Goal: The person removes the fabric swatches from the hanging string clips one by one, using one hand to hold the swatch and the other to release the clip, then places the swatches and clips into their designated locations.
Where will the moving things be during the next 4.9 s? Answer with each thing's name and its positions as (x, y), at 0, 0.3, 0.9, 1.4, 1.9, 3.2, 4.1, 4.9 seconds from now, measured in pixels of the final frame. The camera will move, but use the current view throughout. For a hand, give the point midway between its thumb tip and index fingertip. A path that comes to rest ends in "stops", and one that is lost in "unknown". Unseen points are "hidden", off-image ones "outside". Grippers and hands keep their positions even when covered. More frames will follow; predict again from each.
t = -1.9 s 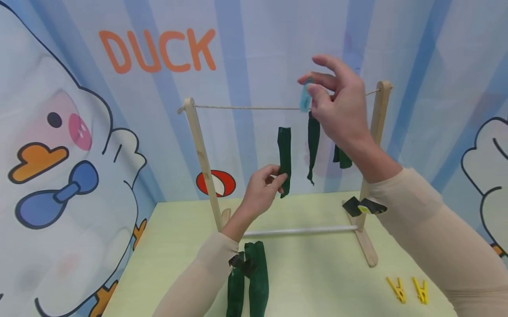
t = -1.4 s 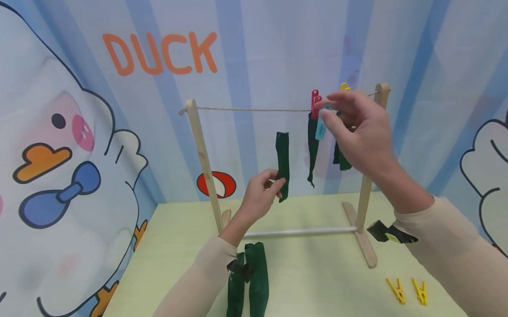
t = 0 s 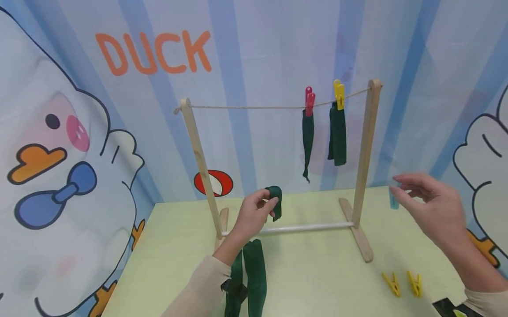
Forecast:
light blue clothespin: (394, 198) (410, 219) (433, 262) (438, 283) (437, 288) stops
green fabric strip: (275, 199) (278, 208) (284, 227) (283, 234) (283, 238) (283, 279) (277, 281) (277, 281)
left hand: (276, 197) (278, 204) (282, 220) (281, 225) (281, 227) (279, 273) (273, 270) (266, 248)
right hand: (382, 184) (395, 200) (413, 241) (418, 263) (417, 266) (403, 241) (396, 240) (393, 232)

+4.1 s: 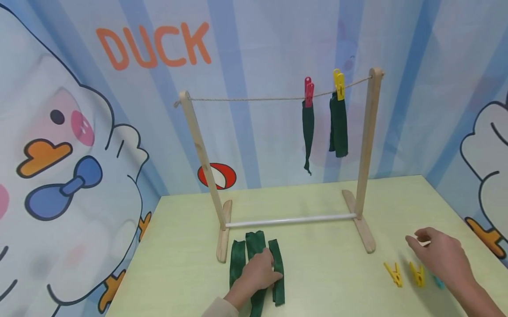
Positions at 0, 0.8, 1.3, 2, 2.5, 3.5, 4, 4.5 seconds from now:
left hand: (275, 261) (268, 240) (265, 216) (274, 185) (281, 171) (296, 145) (303, 138) (306, 137)
right hand: (399, 232) (395, 224) (379, 205) (365, 171) (353, 152) (340, 129) (327, 116) (316, 104)

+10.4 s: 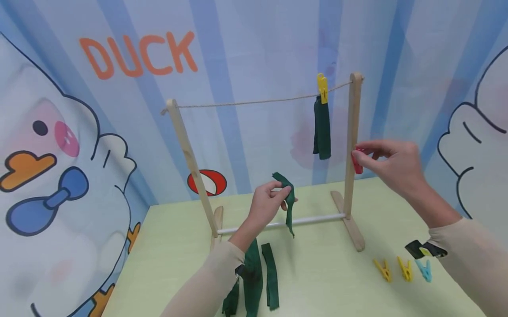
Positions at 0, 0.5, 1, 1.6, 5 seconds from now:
red clothespin: (357, 161) (379, 179) (386, 198) (395, 215) (439, 269)
tapered green fabric strip: (289, 198) (289, 212) (289, 222) (291, 234) (285, 267)
left hand: (288, 186) (288, 198) (288, 206) (288, 217) (276, 242)
right hand: (347, 152) (367, 168) (373, 186) (381, 201) unknown

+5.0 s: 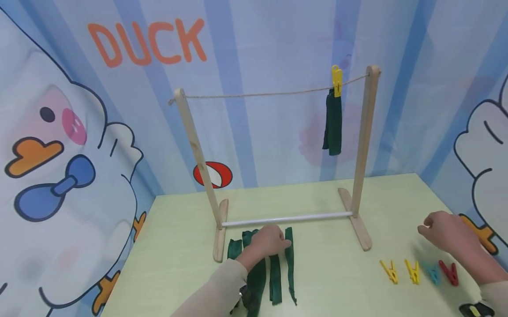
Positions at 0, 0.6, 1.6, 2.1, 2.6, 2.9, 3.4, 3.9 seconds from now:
left hand: (280, 238) (291, 210) (296, 164) (298, 156) (308, 141) (314, 135) (322, 131) (329, 130)

